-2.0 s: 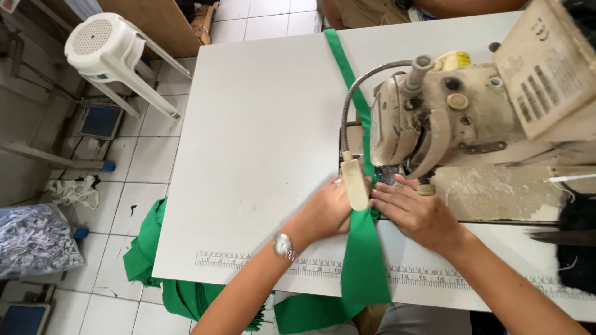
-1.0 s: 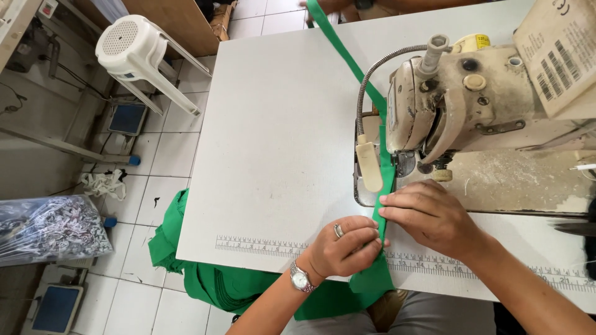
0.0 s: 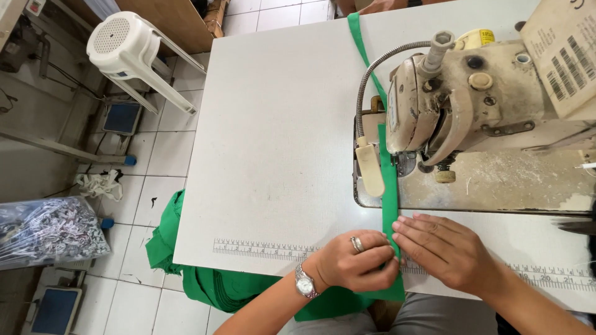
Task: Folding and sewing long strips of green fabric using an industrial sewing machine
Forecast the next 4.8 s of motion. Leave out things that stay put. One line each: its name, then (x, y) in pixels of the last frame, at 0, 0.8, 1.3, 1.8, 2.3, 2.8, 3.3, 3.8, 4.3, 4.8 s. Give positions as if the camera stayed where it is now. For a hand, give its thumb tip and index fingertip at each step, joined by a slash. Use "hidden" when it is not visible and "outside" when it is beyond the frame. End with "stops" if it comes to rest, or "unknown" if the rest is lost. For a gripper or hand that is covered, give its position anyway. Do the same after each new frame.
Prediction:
long green fabric strip: (390, 212) (390, 219) (387, 228) (389, 227) (390, 218) (397, 208) (399, 215) (400, 218) (398, 212) (399, 211)
left hand: (398, 260)/(392, 263) (380, 205)/(389, 199) (395, 201)/(397, 184) (389, 195)/(392, 193) (388, 183)/(395, 176) (385, 156)/(383, 141) (392, 124)/(397, 94) (401, 99)/(397, 72) (396, 98)/(392, 73) (394, 97)/(392, 73)
right hand: (409, 250)/(393, 237) (404, 255)/(391, 246) (398, 236)/(391, 228) (399, 217)/(392, 214) (398, 202)/(398, 202) (404, 182)/(396, 185) (403, 185)/(396, 185) (403, 185)/(394, 185) (405, 185)/(394, 186) (414, 190)/(397, 178)

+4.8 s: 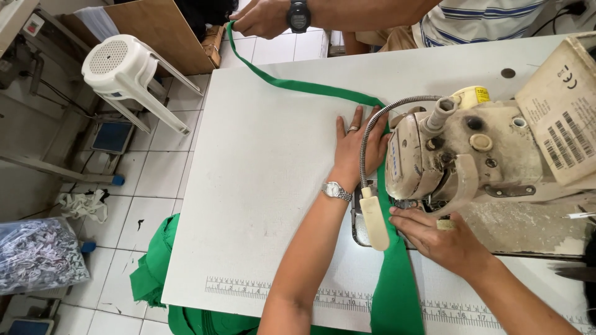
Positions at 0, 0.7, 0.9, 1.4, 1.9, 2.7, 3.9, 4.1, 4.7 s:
long green fabric strip: (396, 249) (398, 254) (398, 253) (395, 249) (394, 257) (385, 276) (382, 278) (384, 257) (382, 258)
left hand: (389, 135)/(387, 112) (391, 137)/(388, 114) (397, 145)/(389, 115) (357, 119)/(351, 103) (403, 298)/(373, 296) (382, 333)/outside outside (348, 325)/outside outside
right hand: (411, 228)/(393, 215) (406, 230)/(391, 219) (408, 234)/(391, 218) (401, 225)/(389, 225) (401, 229)/(389, 225) outside outside outside outside

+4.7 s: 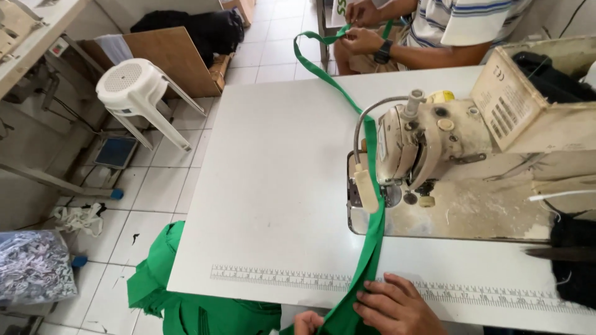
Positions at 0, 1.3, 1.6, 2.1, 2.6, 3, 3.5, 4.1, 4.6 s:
long green fabric strip: (373, 240) (373, 244) (371, 248) (364, 251) (364, 246) (364, 243) (365, 245) (366, 243) (369, 234)
left hand: (333, 329)/(333, 320) (338, 312)/(339, 309) (336, 316)/(339, 311) (334, 312)/(336, 314) (325, 308)/(327, 308) (323, 303)/(325, 305) (325, 305)/(328, 308) (332, 308)/(332, 316) (334, 309)/(332, 302)
right hand: (360, 321)/(351, 304) (367, 313)/(357, 305) (368, 315)/(357, 307) (365, 314)/(357, 308) (358, 313)/(351, 309) (356, 318)/(346, 311) (353, 318)/(343, 310) (354, 334)/(345, 314) (345, 314)/(342, 312)

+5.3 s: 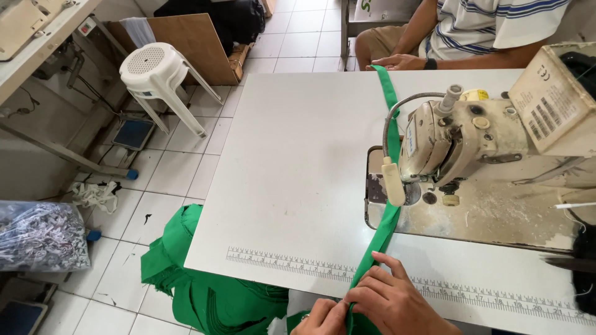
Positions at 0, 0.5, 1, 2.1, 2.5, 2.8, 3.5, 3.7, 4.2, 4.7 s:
long green fabric strip: (384, 233) (382, 235) (378, 245) (395, 248) (395, 236) (401, 239) (402, 255) (403, 258) (402, 262) (405, 264)
left hand: (346, 311)/(348, 304) (352, 302)/(351, 300) (361, 310)/(355, 304) (397, 323)/(388, 334) (401, 318)/(393, 317) (409, 320)/(404, 328) (404, 233)/(404, 227) (407, 230)/(401, 226) (408, 224)/(408, 232) (426, 251)/(404, 243)
right hand: (351, 299)/(351, 301) (353, 298)/(350, 297) (396, 249)/(385, 243) (413, 233)/(398, 227) (413, 303)/(390, 289) (412, 319)/(400, 304) (408, 322)/(397, 309) (411, 321)/(397, 309) (414, 322)/(400, 309) (419, 323)/(408, 312)

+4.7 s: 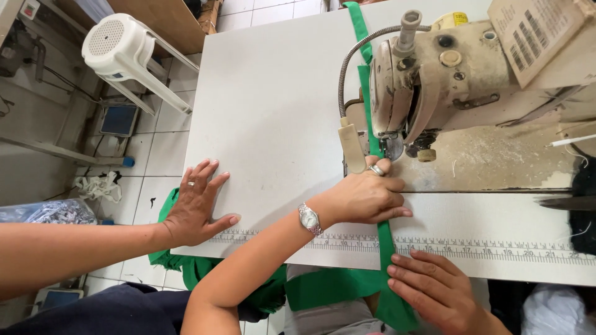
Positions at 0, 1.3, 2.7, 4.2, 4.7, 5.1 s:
long green fabric strip: (385, 231) (386, 222) (388, 216) (377, 214) (386, 203) (385, 213)
left hand: (408, 214)/(387, 207) (378, 191)/(397, 197) (370, 185)/(388, 193) (382, 174)/(383, 177) (379, 177)/(383, 177) (382, 186)/(383, 187)
right hand: (398, 293)/(387, 283) (396, 299)/(384, 281) (401, 297)/(388, 282) (380, 276)/(371, 260) (402, 270)/(391, 254) (410, 283)/(386, 257)

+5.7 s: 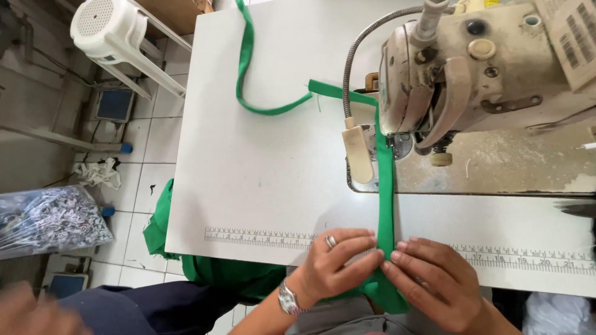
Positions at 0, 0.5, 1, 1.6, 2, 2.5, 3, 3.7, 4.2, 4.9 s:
long green fabric strip: (386, 195) (368, 213) (352, 217) (348, 203) (351, 204) (354, 203) (363, 211) (371, 212) (371, 221) (373, 215)
left hand: (379, 262)/(377, 254) (350, 281)/(341, 263) (328, 264)/(318, 252) (326, 267)/(315, 252) (315, 261)/(308, 243) (339, 273)/(327, 261) (341, 271)/(336, 267) (362, 283)/(357, 281) (359, 282)/(360, 280) (360, 281)/(357, 273)
right hand: (391, 274)/(384, 263) (358, 255)/(352, 256) (377, 222)/(366, 210) (337, 249)/(333, 247) (336, 254)/(332, 250) (336, 249)/(339, 247) (380, 205)/(373, 196) (380, 225)/(379, 222) (386, 220)/(369, 214) (386, 222)/(371, 217)

